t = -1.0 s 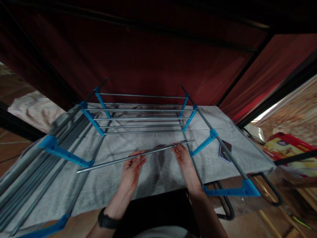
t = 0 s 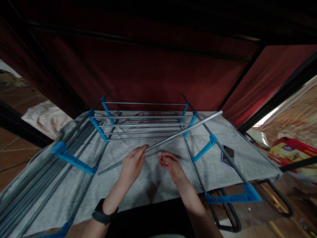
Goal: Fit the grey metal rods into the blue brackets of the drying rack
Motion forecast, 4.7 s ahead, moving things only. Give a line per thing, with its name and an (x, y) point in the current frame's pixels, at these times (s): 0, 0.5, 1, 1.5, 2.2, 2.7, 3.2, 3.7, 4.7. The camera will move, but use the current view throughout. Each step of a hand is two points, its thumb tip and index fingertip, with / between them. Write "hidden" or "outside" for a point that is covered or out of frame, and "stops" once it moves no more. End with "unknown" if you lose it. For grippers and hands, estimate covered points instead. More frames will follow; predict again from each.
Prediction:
grey metal rod: (157, 145) (145, 161) (140, 166) (140, 168) (141, 169) (141, 169) (141, 168) (141, 169) (151, 170)
left hand: (145, 153)/(148, 147) (140, 164)/(143, 160) (141, 168)/(143, 165) (140, 170)/(144, 168) (140, 171)/(143, 169) (143, 170)/(145, 168) (143, 170)/(145, 168) (143, 172)/(145, 169) (133, 176)/(137, 173)
right hand: (163, 157)/(163, 156) (171, 154)/(172, 151) (178, 157)/(179, 158) (179, 161)/(181, 162) (181, 161)/(183, 160) (181, 159)/(183, 161) (181, 159)/(183, 161) (181, 160)/(183, 164) (185, 168)/(186, 169)

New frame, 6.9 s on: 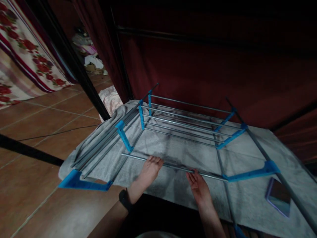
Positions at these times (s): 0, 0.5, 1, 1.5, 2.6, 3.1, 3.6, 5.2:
grey metal rod: (168, 166) (160, 149) (167, 111) (172, 159) (168, 164) (167, 165) (167, 166) (173, 168)
left hand: (159, 164)/(163, 164) (171, 168)/(174, 162) (175, 154)/(178, 152) (170, 161)/(172, 158) (167, 166)/(169, 166) (168, 168)/(169, 165) (167, 168)/(167, 167) (156, 164)/(157, 165)
right hand: (196, 172)/(196, 172) (197, 169)/(198, 168) (183, 171)/(177, 170) (203, 170)/(203, 169) (207, 173)/(209, 174) (208, 173)/(209, 177) (206, 170)/(209, 174) unknown

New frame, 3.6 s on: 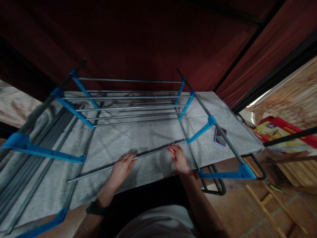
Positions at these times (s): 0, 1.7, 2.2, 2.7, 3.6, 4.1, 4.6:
grey metal rod: (134, 158) (142, 157) (146, 156) (146, 155) (144, 156) (142, 155) (141, 155)
left hand: (135, 160)/(136, 158) (121, 162)/(123, 162) (125, 162)/(126, 160) (124, 162)/(126, 162) (122, 163)/(125, 162) (126, 162)/(127, 159) (124, 161)/(126, 159)

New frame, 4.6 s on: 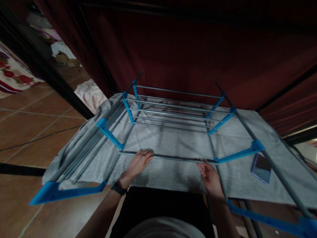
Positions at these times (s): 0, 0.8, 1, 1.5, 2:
right hand: (205, 163)/(206, 164) (208, 159)/(210, 162) stops

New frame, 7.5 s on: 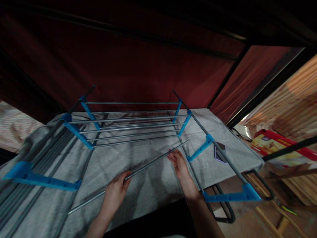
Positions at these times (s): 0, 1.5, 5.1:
grey metal rod: (139, 171) (137, 177) (146, 158)
left hand: (130, 178)/(132, 175) (130, 184)/(132, 180) (110, 164)/(105, 165)
right hand: (173, 153)/(175, 152) (174, 157)/(180, 159) (176, 156)/(179, 158)

